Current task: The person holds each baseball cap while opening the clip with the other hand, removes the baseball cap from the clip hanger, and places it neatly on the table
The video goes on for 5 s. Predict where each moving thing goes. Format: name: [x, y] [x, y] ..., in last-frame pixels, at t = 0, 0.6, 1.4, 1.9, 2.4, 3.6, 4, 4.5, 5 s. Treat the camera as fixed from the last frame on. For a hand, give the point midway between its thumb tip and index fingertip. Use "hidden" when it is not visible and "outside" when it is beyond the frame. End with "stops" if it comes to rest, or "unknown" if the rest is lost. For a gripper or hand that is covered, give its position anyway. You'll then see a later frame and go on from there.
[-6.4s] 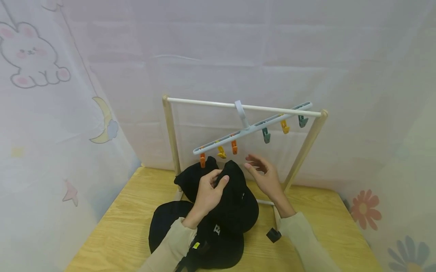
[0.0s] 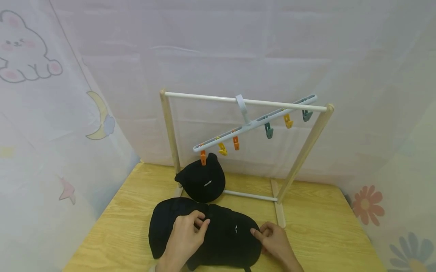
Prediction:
left hand: [213, 222] [204, 205] [192, 188] [189, 179] [188, 172] [198, 163] stops
right hand: [260, 233] [256, 215] [243, 190] [232, 178] [223, 171] [208, 155] [204, 153] [202, 152] [201, 147]

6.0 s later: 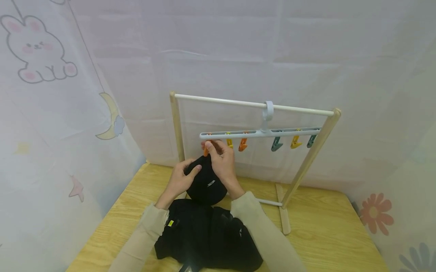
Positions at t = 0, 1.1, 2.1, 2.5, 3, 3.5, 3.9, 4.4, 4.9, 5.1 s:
black baseball cap with white lettering: [206, 181] [202, 178] [209, 178] [213, 179] [219, 185] [228, 194] [236, 199] [249, 208] [255, 216] [256, 218]
left hand: [206, 166] [199, 158] [205, 158] [208, 158] [212, 164] [223, 171] [229, 177] [239, 188] [244, 197] [244, 199]
right hand: [209, 141] [206, 143] [232, 171] [238, 177] [245, 184] [256, 190] [264, 195] [276, 201] [281, 208] [281, 210]

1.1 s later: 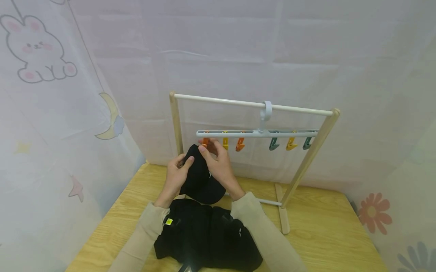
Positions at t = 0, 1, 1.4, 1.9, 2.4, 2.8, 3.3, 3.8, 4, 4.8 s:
black baseball cap with white lettering: [201, 178] [208, 177] [212, 178] [218, 185] [227, 194] [235, 199] [249, 208] [254, 216] [256, 218] [256, 229]
left hand: [198, 158] [204, 158] [207, 158] [211, 164] [222, 171] [228, 177] [238, 188] [243, 197] [243, 199] [244, 208]
right hand: [205, 143] [231, 171] [238, 177] [244, 184] [255, 190] [263, 195] [276, 201] [280, 208] [280, 210] [281, 220]

